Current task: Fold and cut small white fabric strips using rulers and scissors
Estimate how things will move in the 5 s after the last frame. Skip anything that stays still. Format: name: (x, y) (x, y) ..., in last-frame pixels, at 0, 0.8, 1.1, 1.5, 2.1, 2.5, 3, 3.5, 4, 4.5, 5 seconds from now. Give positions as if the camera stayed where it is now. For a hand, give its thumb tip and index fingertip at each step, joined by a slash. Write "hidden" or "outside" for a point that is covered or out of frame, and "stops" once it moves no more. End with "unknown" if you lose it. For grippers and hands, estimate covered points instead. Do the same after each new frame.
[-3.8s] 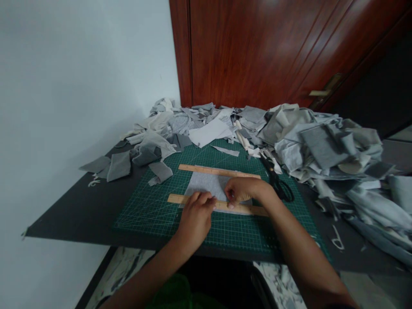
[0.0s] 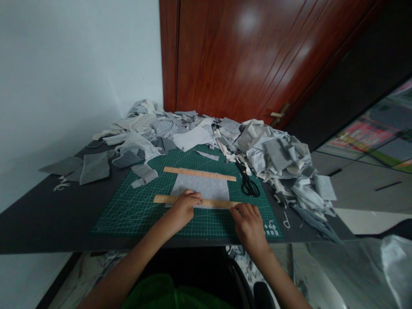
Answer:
left hand: (191, 209)/(203, 212) (193, 206)/(203, 211) (191, 208)/(204, 211) (189, 207)/(204, 208) (198, 207)/(201, 204) (197, 203)/(199, 205) (199, 201)/(201, 205) (198, 201)/(200, 206) (196, 207)/(199, 211) (191, 210)/(200, 210) (174, 213)/(186, 210)
right hand: (237, 214)/(228, 214) (200, 212)/(198, 210) (216, 213)/(213, 214) (244, 214)/(235, 215) (202, 204)/(197, 201) (202, 206)/(196, 203) (195, 239)/(200, 204) (198, 260)/(198, 205) stops

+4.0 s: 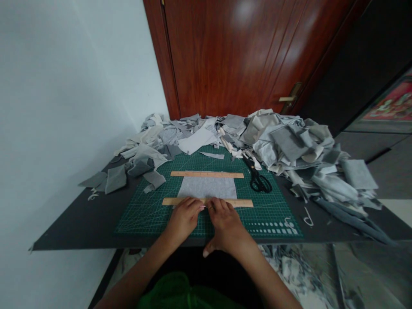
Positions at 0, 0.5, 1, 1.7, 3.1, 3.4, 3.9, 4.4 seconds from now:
small pink tailor's chalk: (203, 207) hidden hidden hidden (157, 204) (193, 202) (207, 194) (213, 197)
left hand: (201, 207)/(204, 211) (197, 209)/(206, 209) (182, 213)/(193, 209) (163, 210)/(175, 209) (152, 207)/(159, 206) (190, 201)/(194, 202) (208, 194)/(209, 197) (210, 200)/(212, 197)
right hand: (206, 257)/(206, 204) (206, 258)/(206, 203) (206, 259)/(206, 203) (205, 259)/(206, 205) (205, 259)/(206, 205) (205, 256)/(205, 203) (203, 229)/(205, 198) (216, 195)/(213, 198)

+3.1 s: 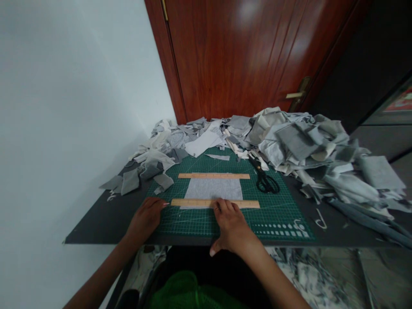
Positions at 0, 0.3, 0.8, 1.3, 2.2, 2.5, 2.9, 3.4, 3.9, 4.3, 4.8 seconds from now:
small pink tailor's chalk: (166, 204) (199, 203) (212, 194) (219, 197) (234, 186) (246, 180) (222, 194) (184, 247) hidden hidden hidden
left hand: (161, 207)/(169, 207) (196, 202)/(200, 202) (214, 194)/(215, 198) (216, 200)/(218, 198) (219, 211)/(226, 206) (219, 211)/(226, 206) (218, 211)/(227, 205) (217, 211)/(224, 210) stops
right hand: (212, 258)/(212, 205) (211, 255)/(211, 204) (209, 229)/(211, 199) (221, 196)/(219, 198) (238, 184)/(236, 188) (249, 180)/(246, 183) (225, 191)/(224, 195) (190, 242)/(180, 248) (162, 282)/(162, 273) (208, 180)/(206, 179) (216, 176)/(215, 176)

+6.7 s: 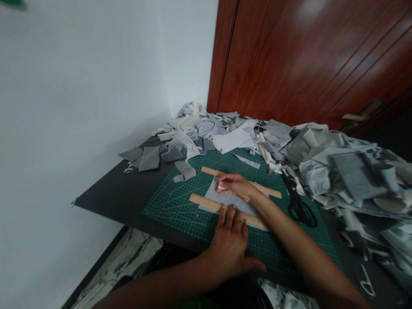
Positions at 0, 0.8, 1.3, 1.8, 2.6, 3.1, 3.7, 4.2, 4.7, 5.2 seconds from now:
small pink tailor's chalk: (221, 186) (222, 182) hidden hidden hidden hidden hidden hidden hidden (209, 196)
right hand: (217, 185)/(218, 183) (217, 177)/(219, 178) (226, 178)/(220, 175) (223, 183)/(215, 178) (224, 183)/(214, 178) (225, 184)/(215, 179) (226, 184)/(215, 178) (226, 185)/(215, 179) (224, 189)/(211, 188) (206, 201)/(201, 200)

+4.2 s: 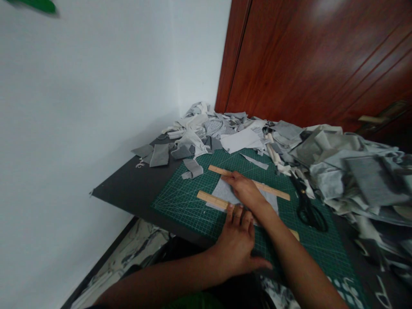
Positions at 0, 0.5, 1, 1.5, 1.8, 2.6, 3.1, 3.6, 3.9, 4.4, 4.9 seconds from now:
small pink tailor's chalk: hidden hidden (217, 193) (218, 188) (229, 176) (233, 174) (215, 196) (218, 193) (218, 192) (217, 195) (219, 192)
right hand: (233, 184)/(222, 177) (231, 188)/(218, 186) (214, 197)/(209, 196) (218, 190)/(214, 192) (226, 176)/(225, 178) (230, 175)/(230, 176) (216, 195)/(212, 200) (219, 192)/(212, 197) (219, 192)/(214, 197) (217, 193)/(212, 196) (220, 191)/(216, 194)

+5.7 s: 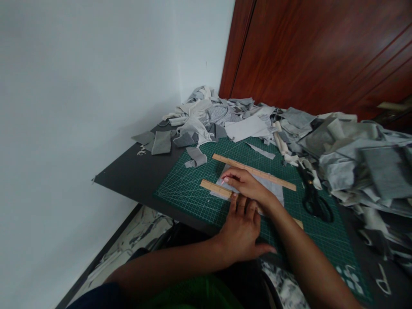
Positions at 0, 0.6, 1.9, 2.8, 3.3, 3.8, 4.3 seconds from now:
small pink tailor's chalk: (225, 179) (225, 179) (260, 157) (221, 181) stops
left hand: (278, 253)/(257, 207) (277, 251)/(255, 205) (274, 244)/(255, 205) (274, 249)/(253, 208) stops
right hand: (225, 179)/(222, 181) (225, 179)/(222, 180) (261, 154)/(255, 156) (221, 178)/(217, 182) (222, 182)/(217, 188) stops

